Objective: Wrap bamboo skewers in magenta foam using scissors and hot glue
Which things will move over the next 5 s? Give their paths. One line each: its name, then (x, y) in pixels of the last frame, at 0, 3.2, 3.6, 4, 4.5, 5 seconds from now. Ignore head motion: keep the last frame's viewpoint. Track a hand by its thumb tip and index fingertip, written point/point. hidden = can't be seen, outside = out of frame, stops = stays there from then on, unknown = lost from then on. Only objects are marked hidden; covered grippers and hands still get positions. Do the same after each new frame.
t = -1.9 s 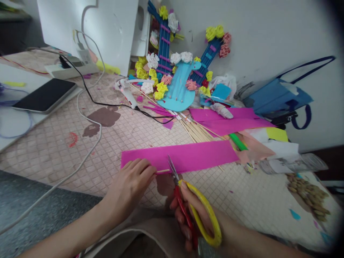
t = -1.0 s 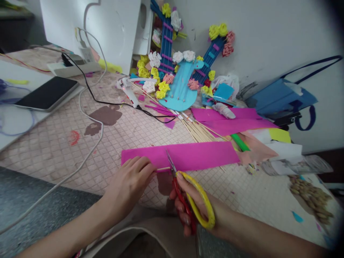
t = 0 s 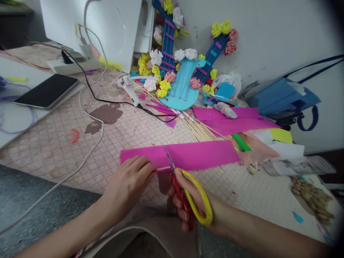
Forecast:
red and yellow handled scissors: (182, 182) (185, 147) (162, 149) (182, 142) (190, 143) (202, 163)
small magenta foam piece: (145, 154) hidden (151, 161) (165, 146) (167, 148) (166, 150)
short bamboo skewer piece: (159, 169) hidden (163, 178) (168, 165) (168, 164) (165, 167)
right hand: (176, 167)/(170, 192) (193, 150)/(190, 142) (166, 152)/(163, 147) (182, 148)/(181, 139) (189, 149)/(189, 143) (200, 174)/(201, 163)

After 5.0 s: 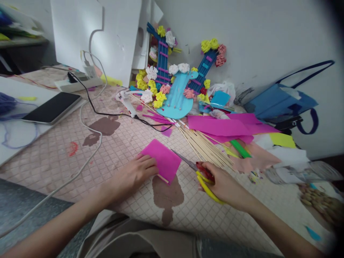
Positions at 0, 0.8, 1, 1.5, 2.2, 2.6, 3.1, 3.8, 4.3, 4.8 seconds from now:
red and yellow handled scissors: (199, 172) (214, 208) (212, 211) (210, 218) (202, 220) (199, 222) (198, 223) (190, 210) stops
small magenta foam piece: (161, 159) (161, 160) (161, 160) (160, 163) (159, 167) (159, 167) (158, 167) (156, 168) stops
short bamboo skewer piece: (161, 177) (159, 178) (159, 178) (158, 182) (156, 186) (155, 187) (155, 187) (153, 187) stops
left hand: (154, 174)/(159, 178) (153, 175)/(158, 178) (153, 176)/(157, 179) (152, 178)/(156, 182) (148, 183)/(156, 184) (148, 184)/(156, 185) (148, 184)/(155, 186) (146, 184)/(155, 184) (145, 185)/(155, 185) unknown
right hand: (197, 184)/(198, 172) (214, 212)/(217, 230) (210, 215)/(214, 234) (209, 224)/(214, 244) (195, 227)/(205, 246) (191, 233)/(200, 247) (191, 239)/(198, 246) (182, 213)/(189, 235) (181, 214)/(189, 234) (181, 217)/(190, 233)

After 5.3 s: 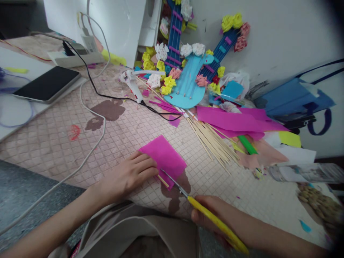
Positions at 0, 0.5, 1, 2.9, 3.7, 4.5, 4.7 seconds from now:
red and yellow handled scissors: (196, 204) (192, 194) (188, 192) hidden (214, 133) (241, 127) (241, 124)
small magenta foam piece: (164, 159) (162, 160) (158, 160) (207, 165) (210, 145) (208, 136) (210, 131)
short bamboo skewer piece: (161, 178) (160, 180) (156, 181) (200, 144) (217, 136) (169, 151) (169, 151)
left hand: (154, 176)/(163, 175) (150, 176)/(162, 175) (146, 180)/(158, 177) (190, 152)/(199, 153) (204, 150)/(212, 151) (200, 134)/(197, 133) (203, 126)/(194, 129)
right hand: (187, 216)/(195, 222) (185, 194)/(192, 216) (182, 192)/(187, 214) unknown

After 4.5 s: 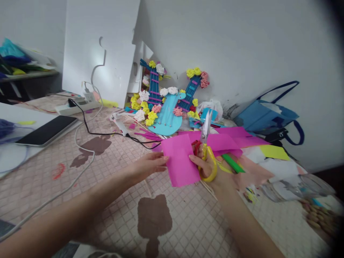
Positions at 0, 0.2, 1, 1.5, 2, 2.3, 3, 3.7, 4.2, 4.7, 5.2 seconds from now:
red and yellow handled scissors: (205, 149) (206, 146) (191, 161) (177, 169) (174, 168) stops
small magenta foam piece: (181, 161) (182, 155) (158, 139) (152, 133) (156, 137) (157, 138) (156, 140) (155, 139) (157, 147) stops
left hand: (171, 159)/(173, 158) (174, 152)/(170, 155) (156, 137)/(157, 136) (151, 131)/(150, 131) (155, 134)/(155, 135) (156, 136)/(155, 137) (156, 138)/(158, 142) (155, 140)/(159, 137) (158, 148)/(160, 146) stops
right hand: (189, 155)/(194, 152) (191, 152)/(195, 150) (187, 161)/(180, 162) (173, 173)/(171, 180) (169, 172)/(168, 180) (169, 172)/(167, 179) (171, 174)/(165, 178) (171, 174)/(165, 178) (169, 174)/(164, 179) stops

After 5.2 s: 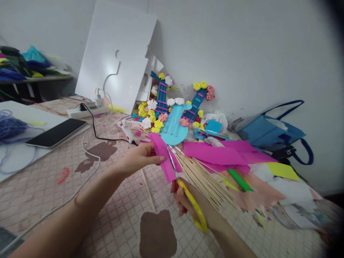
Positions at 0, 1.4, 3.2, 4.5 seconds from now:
left hand: (167, 159)/(169, 157) (157, 138)/(160, 144) (156, 138)/(156, 147) (163, 147)/(165, 156)
right hand: (176, 187)/(172, 194) (166, 193)/(177, 198) (184, 199)/(178, 201) (173, 190)/(174, 196)

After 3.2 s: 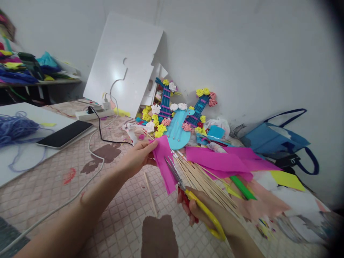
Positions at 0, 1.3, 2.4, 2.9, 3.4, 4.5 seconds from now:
red and yellow handled scissors: (188, 194) (183, 190) (186, 196) (186, 195) (183, 192) (181, 190)
small magenta foam piece: (165, 163) (169, 166) (168, 170) (169, 171) (169, 162) (168, 163)
left hand: (161, 142)/(160, 151) (168, 151)/(169, 160) (164, 152)/(165, 137) (165, 154)/(166, 139) (167, 153)/(166, 141) (165, 148)/(167, 151)
right hand: (187, 204)/(180, 206) (176, 194)/(176, 201) (190, 202)/(181, 215) (180, 203)/(178, 210) (182, 198)/(172, 201) (175, 195)/(173, 199)

